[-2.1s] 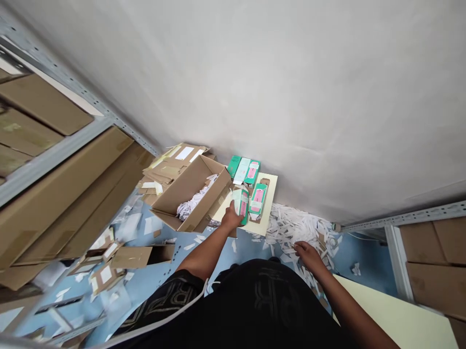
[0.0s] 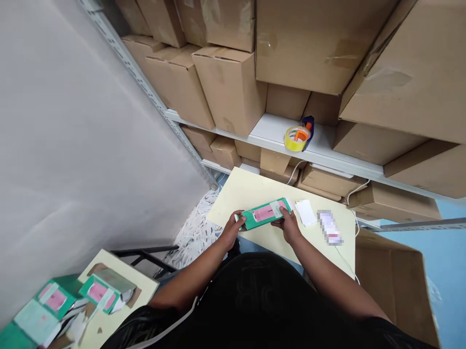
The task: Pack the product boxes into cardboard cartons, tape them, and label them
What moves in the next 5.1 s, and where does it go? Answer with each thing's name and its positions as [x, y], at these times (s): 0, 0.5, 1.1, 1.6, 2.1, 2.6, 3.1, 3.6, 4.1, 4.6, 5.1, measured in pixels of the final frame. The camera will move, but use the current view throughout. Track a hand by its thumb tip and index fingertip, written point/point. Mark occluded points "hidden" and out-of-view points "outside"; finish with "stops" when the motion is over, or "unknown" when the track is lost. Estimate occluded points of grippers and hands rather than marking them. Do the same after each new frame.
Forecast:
green and pink product box: [265, 214] [253, 205] [265, 202] [258, 204] [257, 205] [264, 201] [268, 201] [265, 205] [242, 202] stops
white bottle: hidden hidden hidden hidden [265, 208] [264, 204] [264, 205] [265, 205] [256, 181] [264, 187] [266, 191]
left hand: [246, 217]/[245, 213] [248, 219]/[251, 205] [256, 219]/[266, 202] [256, 219]/[265, 204] [258, 214]/[262, 203] [260, 205]/[262, 197] [262, 207]/[261, 200] [263, 211]/[265, 203] [248, 173]/[252, 159] [265, 180]/[260, 170] [271, 186]/[269, 178]
right hand: [279, 208]/[279, 206] [275, 215]/[264, 220] [274, 210]/[275, 207] [263, 211]/[268, 204] [273, 214]/[275, 203] [261, 219]/[271, 201] [259, 217]/[267, 200] [260, 217]/[265, 204] [275, 203]/[277, 190] [268, 203]/[275, 193] [270, 204]/[268, 198]

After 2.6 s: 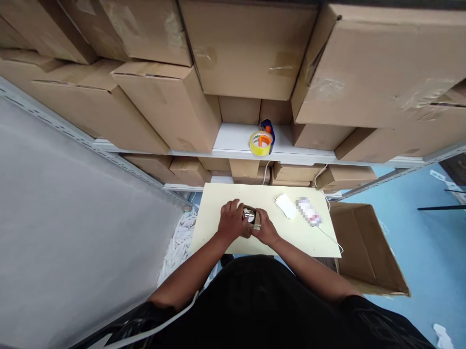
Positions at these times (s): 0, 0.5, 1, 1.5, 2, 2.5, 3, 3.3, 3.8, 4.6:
green and pink product box: [251, 218] [254, 216] [252, 219] [232, 237] [232, 237] [232, 237] [232, 237] [232, 237] [232, 237] [238, 218]
white bottle: [250, 215] [250, 215] [251, 216] [236, 199] [245, 201] [249, 204] [251, 200] [250, 202] [252, 209] [250, 208]
left hand: [246, 218]/[246, 209] [249, 219]/[245, 212] [251, 223]/[250, 213] [226, 194]/[225, 177] [245, 195]/[236, 184] [253, 199]/[248, 190] [254, 197]/[250, 193] [256, 200]/[248, 189] [259, 210]/[251, 193] [237, 215]/[238, 221]
right hand: [251, 230]/[255, 209] [248, 229]/[251, 208] [250, 228]/[250, 213] [261, 212]/[258, 198] [255, 216]/[258, 203] [257, 218]/[252, 210] [254, 219]/[259, 205] [254, 216]/[257, 209] [253, 188]/[260, 181] [257, 196]/[263, 186]

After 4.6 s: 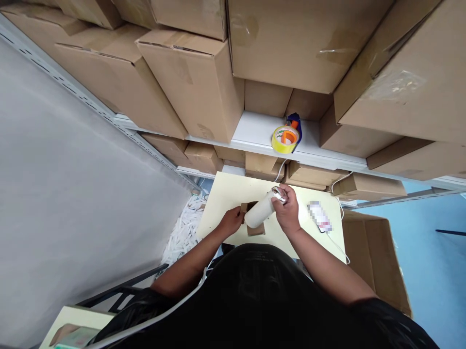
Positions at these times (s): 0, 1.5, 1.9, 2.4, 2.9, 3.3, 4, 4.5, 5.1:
green and pink product box: [252, 219] [249, 228] [249, 229] [250, 224] [252, 220] [251, 223] [250, 223] [251, 223] [230, 186]
white bottle: [264, 208] [253, 219] [252, 221] hidden hidden hidden hidden hidden hidden
left hand: [247, 212]/[246, 217] [244, 221]/[243, 226] [242, 223]/[242, 224] [242, 232]/[249, 220] [247, 229]/[248, 216] [246, 220]/[248, 215] [245, 216]/[247, 214] [240, 222]/[243, 215] [229, 198]/[227, 183]
right hand: [273, 197]/[280, 187] [252, 225]/[253, 210] [258, 226]/[261, 210] [260, 236]/[254, 218] [257, 226]/[257, 220] [256, 226]/[258, 216] [256, 220]/[255, 216] [265, 232]/[262, 217] [230, 201]/[233, 188]

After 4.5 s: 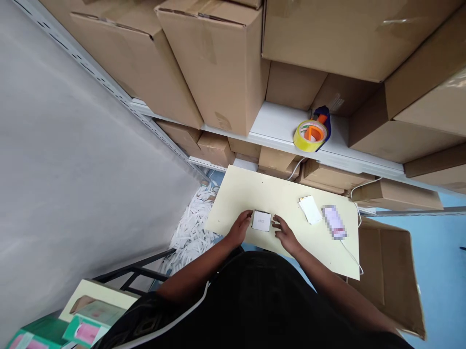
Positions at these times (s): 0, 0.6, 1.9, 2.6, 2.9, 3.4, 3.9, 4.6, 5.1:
green and pink product box: [261, 221] [243, 181] stops
blue and orange tape dispenser: [312, 132] [312, 132] [312, 135] [294, 230] [296, 230] [300, 220] stops
left hand: [251, 219]/[254, 212] [240, 193]/[239, 178] [232, 228]/[235, 224] [244, 232]/[247, 227] [255, 251]/[256, 245] [242, 321]/[240, 307] outside outside unknown
right hand: [275, 231]/[273, 216] [241, 196]/[245, 183] [314, 144]/[320, 140] [302, 236]/[301, 231] [305, 236]/[307, 225] [279, 253]/[274, 240] outside/[219, 332] outside outside

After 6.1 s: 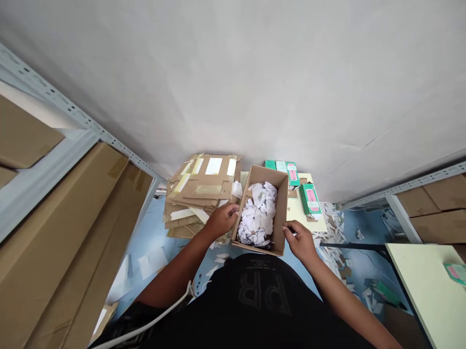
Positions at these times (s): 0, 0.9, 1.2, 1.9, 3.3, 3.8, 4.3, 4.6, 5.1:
small cardboard carton with white labels: [213, 169] [210, 173] [200, 158] [423, 277] outside outside outside outside outside
left hand: [237, 213]/[240, 209] [202, 184]/[206, 175] [168, 175]/[172, 166] [418, 274]/[387, 247] outside outside outside outside outside
right hand: [285, 228]/[282, 229] [286, 238]/[284, 237] [277, 248]/[276, 246] outside outside outside outside outside outside

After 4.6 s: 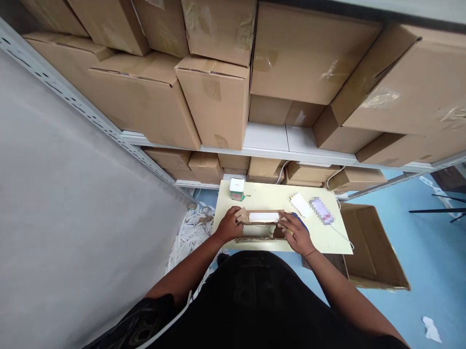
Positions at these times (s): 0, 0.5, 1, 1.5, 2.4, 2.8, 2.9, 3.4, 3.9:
blue and orange tape dispenser: [299, 222] [299, 222] [299, 222] [297, 227] [275, 218] [270, 219] [270, 220] [274, 219] [273, 225]
small cardboard carton with white labels: [261, 225] [262, 224] [261, 223] [266, 222] [263, 231] [260, 235] [262, 236] [259, 232] [262, 236]
left hand: [240, 225]/[245, 214] [244, 219]/[247, 213] [247, 223]/[246, 212] [248, 228]/[256, 222] [253, 217]/[259, 224] [248, 221]/[249, 227] [247, 222]/[248, 228] [237, 225]/[240, 228] [246, 233]/[244, 220]
right hand: [284, 230]/[279, 221] [280, 234]/[276, 222] [279, 224]/[275, 213] [300, 227]/[300, 218] [288, 223]/[281, 207] [282, 227]/[272, 209] [284, 228]/[272, 210] [288, 226]/[277, 209] [285, 228]/[276, 212]

